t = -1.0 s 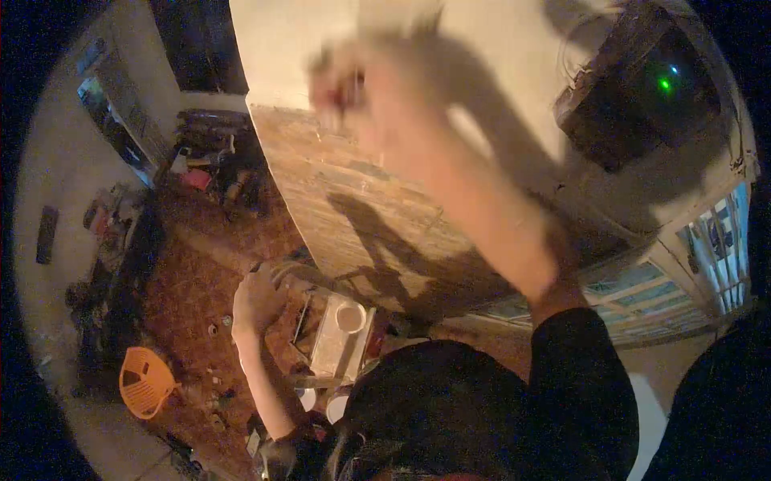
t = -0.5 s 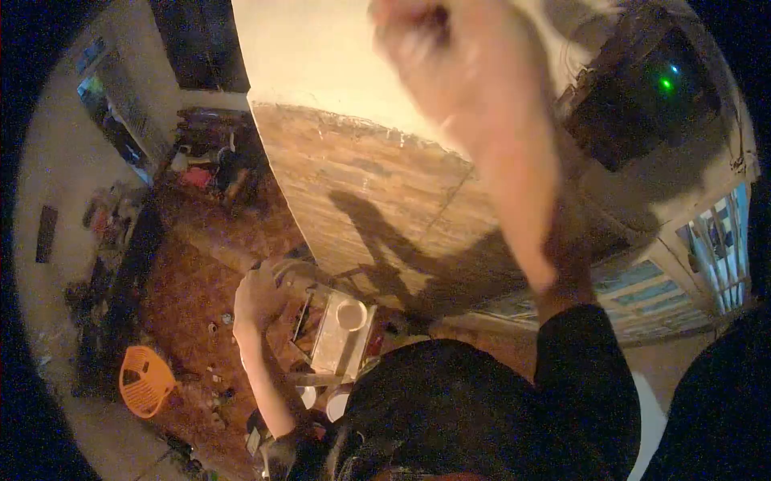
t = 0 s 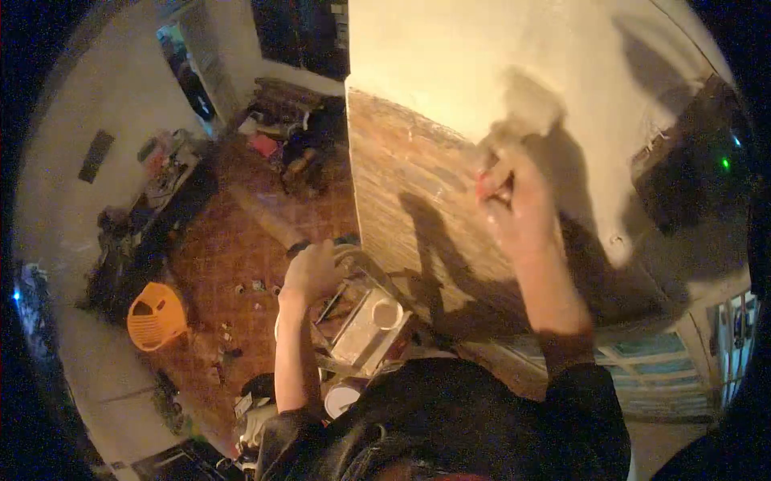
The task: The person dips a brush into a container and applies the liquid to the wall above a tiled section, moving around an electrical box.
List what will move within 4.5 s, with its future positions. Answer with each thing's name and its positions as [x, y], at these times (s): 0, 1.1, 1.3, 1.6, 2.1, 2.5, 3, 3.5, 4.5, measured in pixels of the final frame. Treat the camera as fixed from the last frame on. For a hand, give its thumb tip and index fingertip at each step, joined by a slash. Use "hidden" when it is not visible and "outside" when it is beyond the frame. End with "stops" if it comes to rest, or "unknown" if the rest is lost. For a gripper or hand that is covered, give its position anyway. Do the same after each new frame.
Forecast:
wide paintbrush: [508, 132] [503, 166] [490, 174] [499, 156] [510, 202] [441, 154] [442, 150] [460, 158] [444, 155]
left hand: [346, 263]/[332, 254] [341, 262]/[341, 252] [346, 262]/[341, 253] [340, 259]/[338, 250] [343, 260]/[339, 245] [351, 264]/[348, 237] [345, 263]/[340, 249] stops
right hand: [498, 140]/[490, 156] [490, 177]/[476, 188] [472, 179]/[466, 184] [477, 169]/[472, 174] [490, 200]/[482, 206] [420, 164]/[416, 172] [422, 149]/[419, 157] [442, 168]/[428, 183] [420, 161]/[418, 166]

